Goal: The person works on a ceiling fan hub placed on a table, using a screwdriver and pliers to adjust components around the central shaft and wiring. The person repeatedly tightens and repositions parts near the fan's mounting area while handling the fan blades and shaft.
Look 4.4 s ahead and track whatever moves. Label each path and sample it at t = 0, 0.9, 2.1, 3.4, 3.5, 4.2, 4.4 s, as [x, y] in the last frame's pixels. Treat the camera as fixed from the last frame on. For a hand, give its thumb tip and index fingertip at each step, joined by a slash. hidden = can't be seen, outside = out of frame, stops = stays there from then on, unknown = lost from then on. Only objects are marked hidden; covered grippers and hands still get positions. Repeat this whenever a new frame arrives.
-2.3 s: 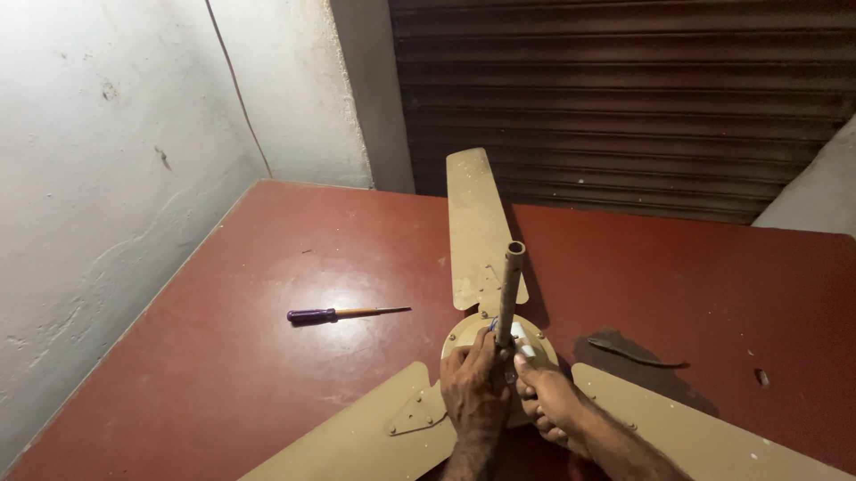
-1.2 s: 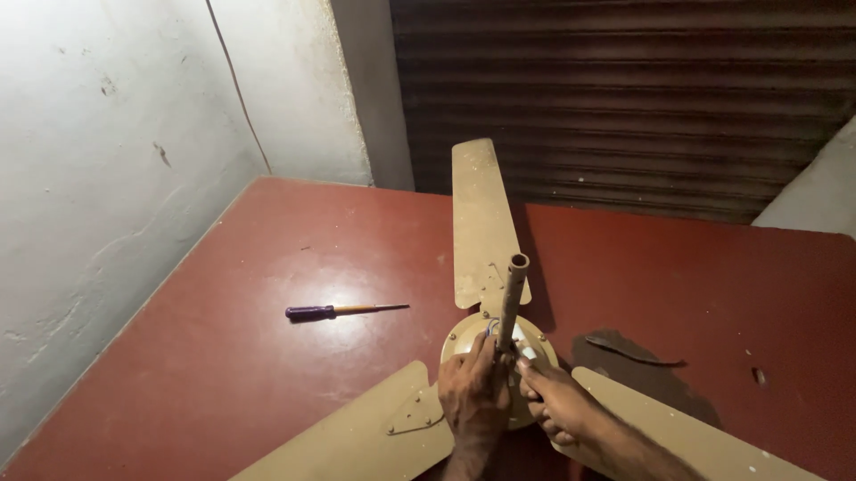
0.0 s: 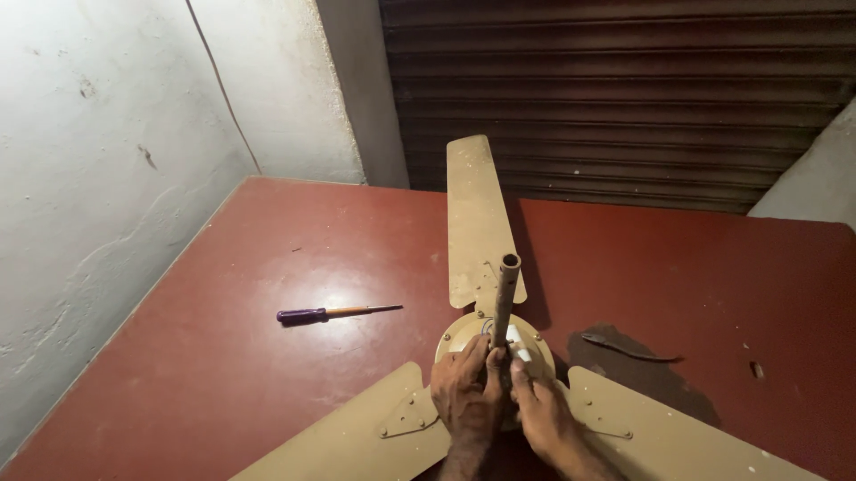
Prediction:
steel wrench: hidden [522, 379] [517, 353] [519, 363] [519, 361] [511, 371] [507, 379]
left hand: [499, 349]/[492, 338] [499, 352]/[488, 335] [499, 353]/[491, 338] [491, 374]/[482, 351] stops
right hand: [519, 362]/[511, 384] [523, 385]/[516, 403] [525, 361]/[541, 374] [520, 369]/[530, 384] [520, 366]/[534, 383] [523, 378]/[546, 401] [520, 385]/[538, 400]

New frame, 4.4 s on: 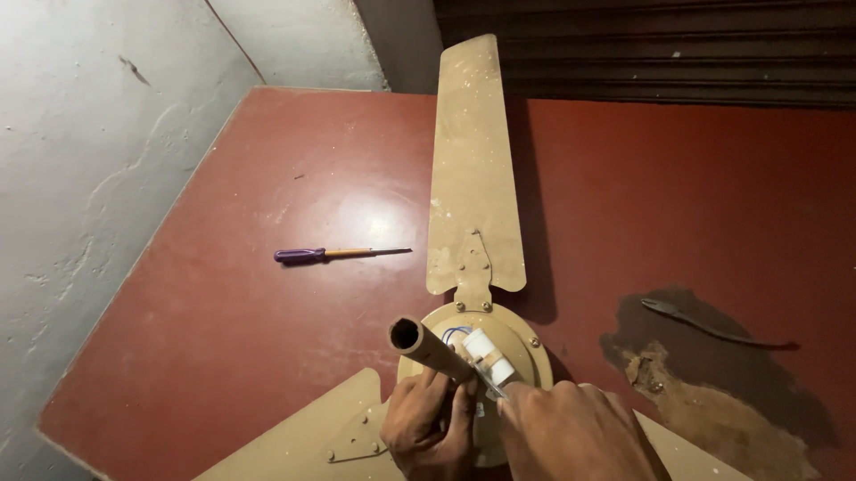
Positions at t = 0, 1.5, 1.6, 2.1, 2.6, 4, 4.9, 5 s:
steel wrench: [494, 387] [483, 374] [483, 375] [488, 380] [482, 370] [494, 386] [486, 383] [485, 381]
right hand: [506, 401]/[531, 415] [495, 388]/[530, 408] [493, 391]/[527, 413] [498, 393]/[535, 420] [491, 391]/[531, 412] [494, 397]/[504, 382] [512, 408]/[517, 385] [509, 404]/[516, 381]

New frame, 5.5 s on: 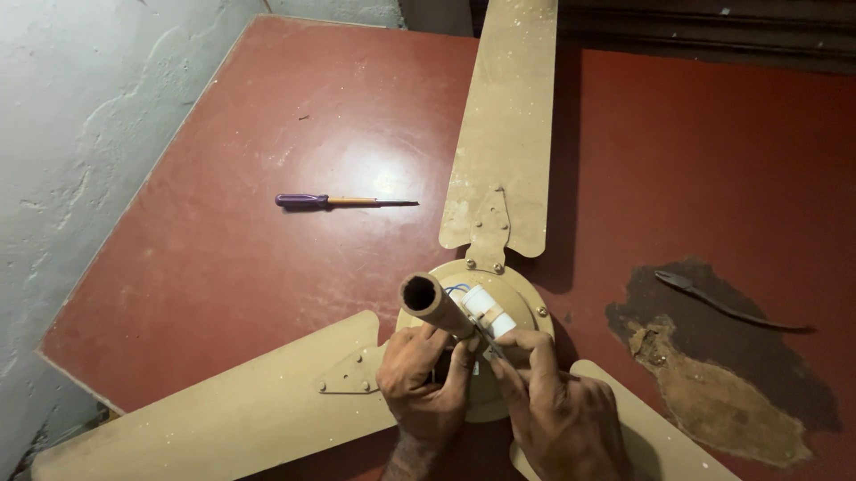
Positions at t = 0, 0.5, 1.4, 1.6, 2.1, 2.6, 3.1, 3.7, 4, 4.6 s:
steel wrench: [494, 346] [495, 350] [496, 350] [497, 353] [503, 378] [534, 307] [516, 330] [519, 315] [513, 319] [512, 322]
right hand: [505, 365]/[517, 340] [511, 362]/[517, 355] [505, 366]/[516, 363] [505, 372]/[518, 363] [512, 399]/[520, 395] [554, 302]/[557, 313] [523, 350]/[536, 325] [529, 313]/[551, 330] [512, 323]/[541, 335] [525, 331]/[514, 321]

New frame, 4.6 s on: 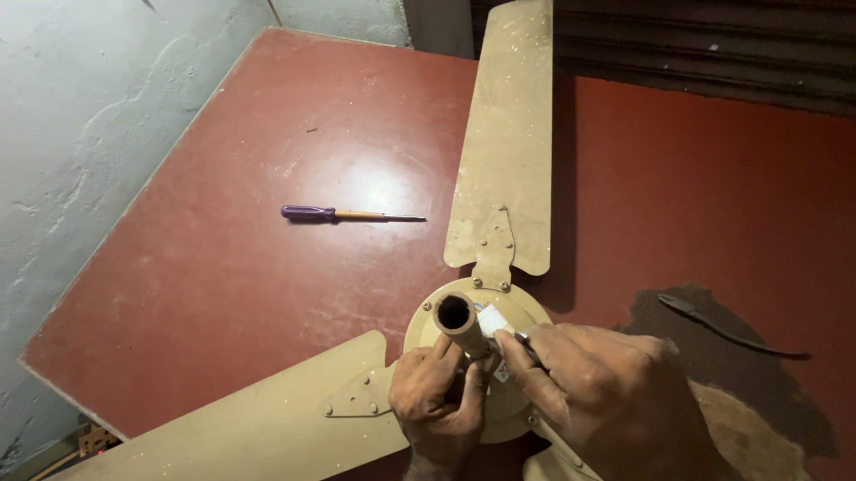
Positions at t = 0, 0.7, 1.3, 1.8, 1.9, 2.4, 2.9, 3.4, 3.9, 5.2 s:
steel wrench: [516, 339] [517, 338] [497, 317] [494, 321] [497, 326] [500, 331] [499, 336] [508, 341] [527, 360] [537, 376]
left hand: [478, 365]/[464, 330] [476, 362]/[464, 331] [476, 361]/[465, 333] [476, 365]/[463, 334] [474, 365]/[465, 335] [475, 361]/[466, 336] [469, 360]/[449, 330] [455, 372]/[454, 268] [472, 344]/[499, 336] [480, 346]/[495, 335]
right hand: [529, 349]/[518, 338] [520, 348]/[531, 351] [497, 337]/[514, 333] [488, 335]/[512, 347] [494, 338]/[514, 345] [494, 343]/[509, 338] [489, 344]/[492, 322] [499, 349]/[505, 316] [505, 356]/[506, 327] [521, 375]/[527, 339]

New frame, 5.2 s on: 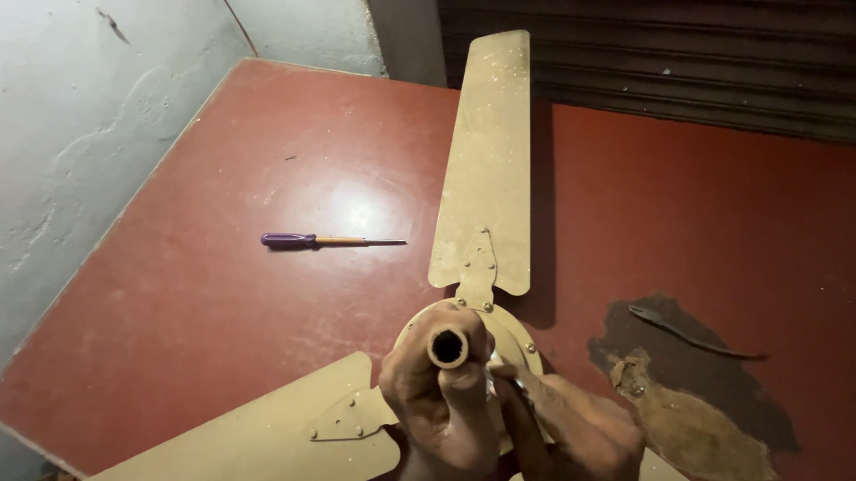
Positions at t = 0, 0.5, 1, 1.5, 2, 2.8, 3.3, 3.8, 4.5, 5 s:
steel wrench: [520, 390] [506, 404] [501, 402] [514, 407] [512, 411] [509, 417] [501, 421] [497, 417] [501, 418] [494, 412]
left hand: [466, 364]/[480, 353] [459, 355]/[480, 347] [468, 359]/[485, 347] [482, 391]/[454, 354] [466, 381]/[452, 359] [462, 372]/[449, 358] [465, 374]/[448, 368] stops
right hand: [505, 390]/[510, 355] [512, 421]/[511, 388] [516, 434]/[500, 408] [527, 435]/[531, 414] [522, 448]/[524, 431] [521, 441]/[536, 448] [509, 437]/[495, 434] [510, 442]/[501, 439] [520, 458]/[509, 457] [506, 445]/[502, 426]

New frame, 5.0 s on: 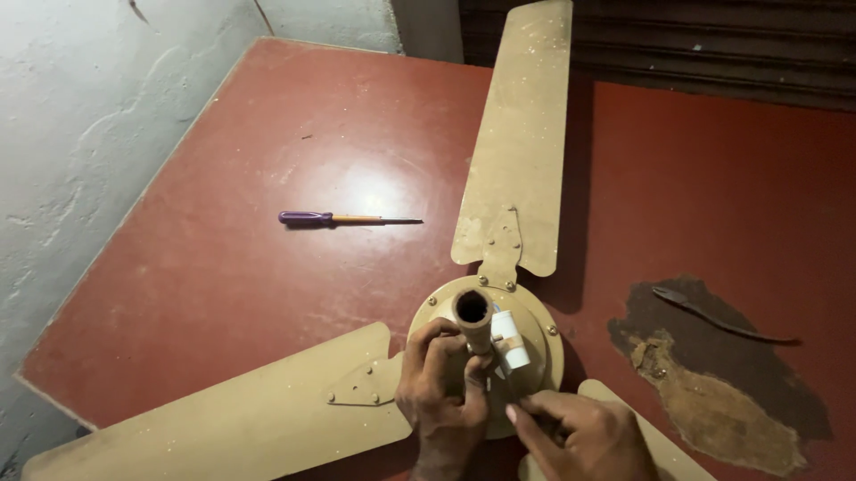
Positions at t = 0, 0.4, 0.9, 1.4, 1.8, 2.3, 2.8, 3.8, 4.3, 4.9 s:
steel wrench: [511, 389] [520, 396] [532, 344] [520, 321] [517, 304] [511, 318] [505, 332] [527, 382] [528, 389] [521, 389]
right hand: [523, 422]/[519, 403] [534, 434]/[546, 427] [556, 347]/[558, 321] [543, 311]/[550, 283] [515, 316]/[524, 286] [497, 328]/[508, 289] [492, 355]/[504, 326] [570, 418]/[561, 411] [555, 416]/[549, 428] [527, 412]/[540, 407]

